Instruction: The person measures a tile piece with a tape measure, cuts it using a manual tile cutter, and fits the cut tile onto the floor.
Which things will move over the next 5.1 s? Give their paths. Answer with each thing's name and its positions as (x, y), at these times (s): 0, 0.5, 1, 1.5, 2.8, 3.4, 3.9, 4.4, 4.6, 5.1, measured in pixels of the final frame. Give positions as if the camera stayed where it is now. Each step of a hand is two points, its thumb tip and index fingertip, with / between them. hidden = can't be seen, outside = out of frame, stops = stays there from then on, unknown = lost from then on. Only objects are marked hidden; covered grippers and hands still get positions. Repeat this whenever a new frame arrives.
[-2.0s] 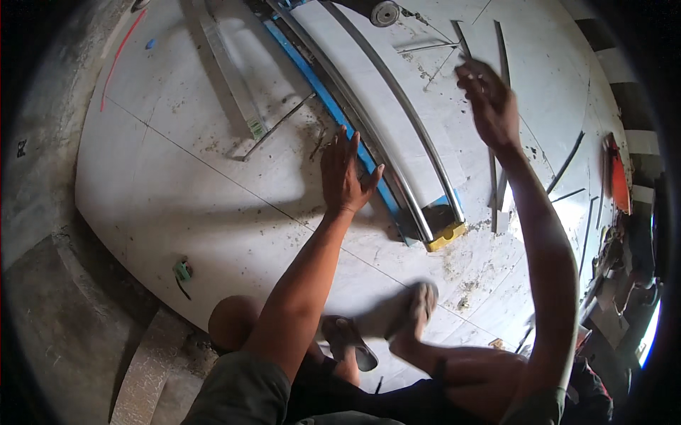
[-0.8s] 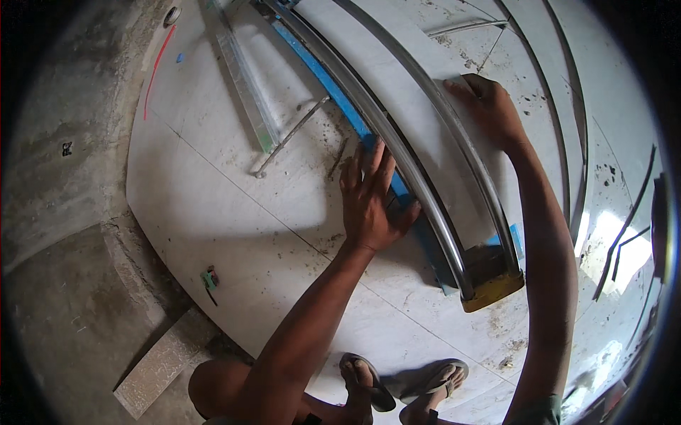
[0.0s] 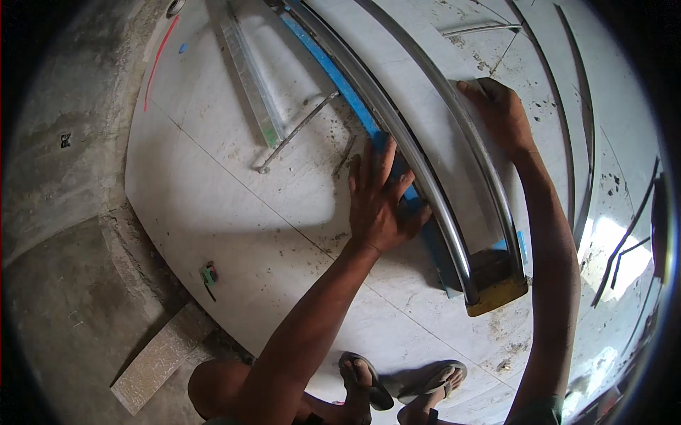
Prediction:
white ceramic tile: (438, 125) (438, 124) (441, 127) (441, 128) (421, 107) stops
right hand: (462, 87)/(467, 90) (460, 86)/(465, 89) (462, 87)/(467, 88) (464, 87)/(467, 90) outside outside outside outside outside (531, 203)/(544, 161)

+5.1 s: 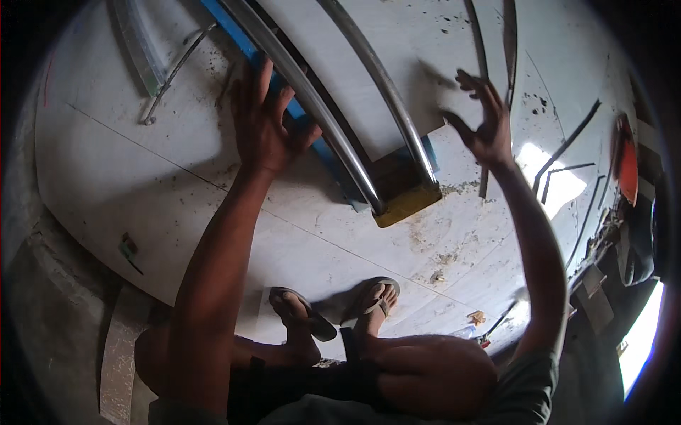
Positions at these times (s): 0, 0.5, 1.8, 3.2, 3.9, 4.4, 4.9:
white ceramic tile: (349, 53) (357, 68) (363, 79) (323, 11) (358, 65) (372, 76) (358, 58)
left hand: (327, 123)/(302, 72) (328, 123)/(303, 65) (328, 114)/(309, 64) (324, 115)/(296, 67) (320, 115)/(287, 66) stops
right hand: (441, 109)/(455, 67) (409, 149)/(425, 82) (416, 150)/(438, 76) (419, 154)/(445, 76) (414, 146)/(439, 76) (413, 148)/(440, 76) unknown

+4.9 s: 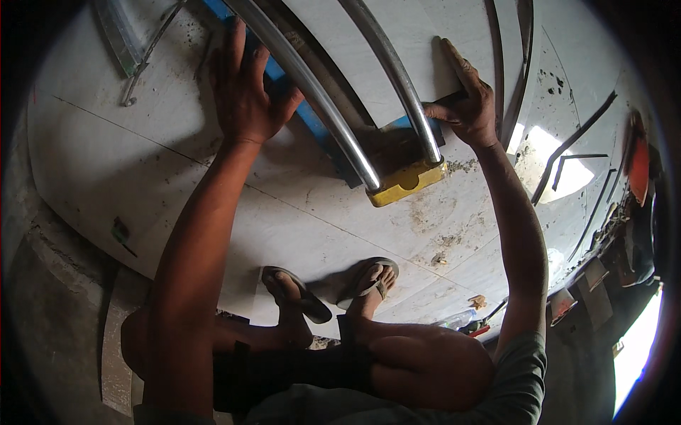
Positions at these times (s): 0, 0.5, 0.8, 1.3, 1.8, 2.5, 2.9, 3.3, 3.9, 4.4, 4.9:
white ceramic tile: (338, 10) outside (246, 35) stops
blue tile cutter lever handle: hidden hidden hidden hidden hidden hidden (446, 111) (460, 186) (461, 195) stops
left hand: (312, 86)/(272, 35) (310, 86)/(275, 33) (310, 82)/(272, 33) (314, 81)/(268, 28) (296, 71)/(253, 31) (257, 61)/(228, 34) (245, 54)/(217, 32) (248, 54)/(225, 32) stops

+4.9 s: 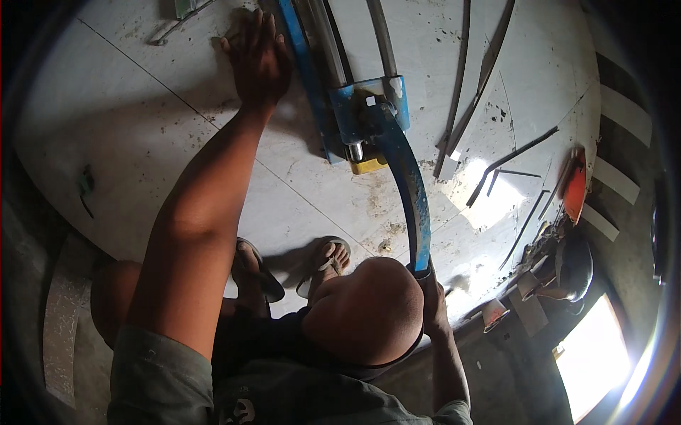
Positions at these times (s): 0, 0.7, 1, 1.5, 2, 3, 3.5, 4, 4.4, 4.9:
blue tile cutter lever handle: (411, 186) (403, 184) (405, 176) (402, 62) outside hidden hidden (416, 113) (412, 176) (414, 184)
left hand: (281, 38)/(270, 14) (282, 38)/(271, 16) (283, 39)/(271, 17) (281, 42)/(270, 21) (287, 44)/(276, 25) (289, 47)/(278, 30) (284, 42)/(274, 26) (286, 47)/(275, 18) (282, 43)/(271, 22) (288, 40)/(276, 20)
right hand: (409, 287)/(426, 252) (402, 287)/(425, 251) (403, 281)/(426, 244) (401, 185)/(424, 144) outside outside outside (424, 242)/(447, 200) (416, 284)/(436, 247) (417, 288)/(429, 253)

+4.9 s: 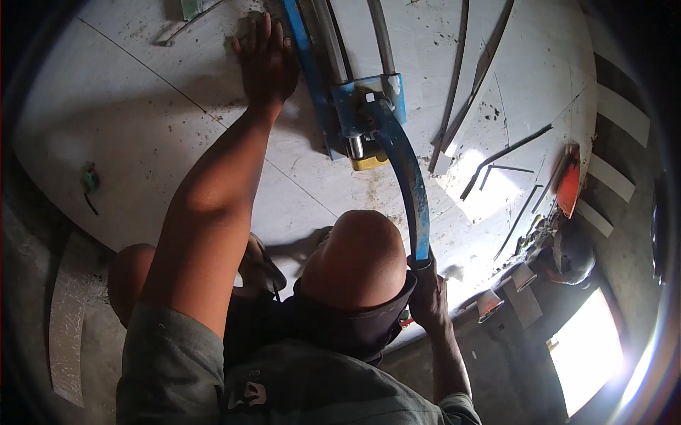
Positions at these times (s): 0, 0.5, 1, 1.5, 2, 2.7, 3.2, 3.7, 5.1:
blue tile cutter lever handle: (410, 178) (407, 183) (404, 183) (401, 142) (397, 45) hidden hidden hidden hidden
right hand: (413, 277)/(424, 244) (410, 279)/(423, 246) (403, 274)/(421, 243) (401, 245)/(422, 213) (398, 157)/(422, 126) outside outside unknown

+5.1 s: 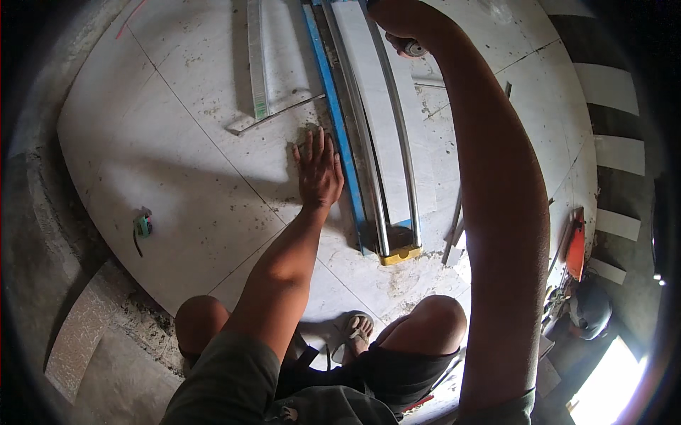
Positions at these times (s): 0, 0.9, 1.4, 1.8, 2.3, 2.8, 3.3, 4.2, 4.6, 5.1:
white ceramic tile: (380, 106) (380, 106) (380, 106) (380, 106) (380, 106) (380, 106) (380, 106) (380, 106) (385, 122) (403, 128)
blue tile cutter lever handle: (375, 5) (392, 27) (395, 12) outside (396, 3) hidden hidden hidden (395, 23) (395, 23)
right hand: (385, 33)/(390, 29) (376, 30)/(387, 36) (364, 18)/(376, 27) (380, 21)/(389, 32) (384, 42)/(393, 53) (384, 45)/(396, 54) (384, 42)/(397, 51) (387, 27)/(403, 36) (419, 139)/(421, 152) (440, 149)/(438, 169)

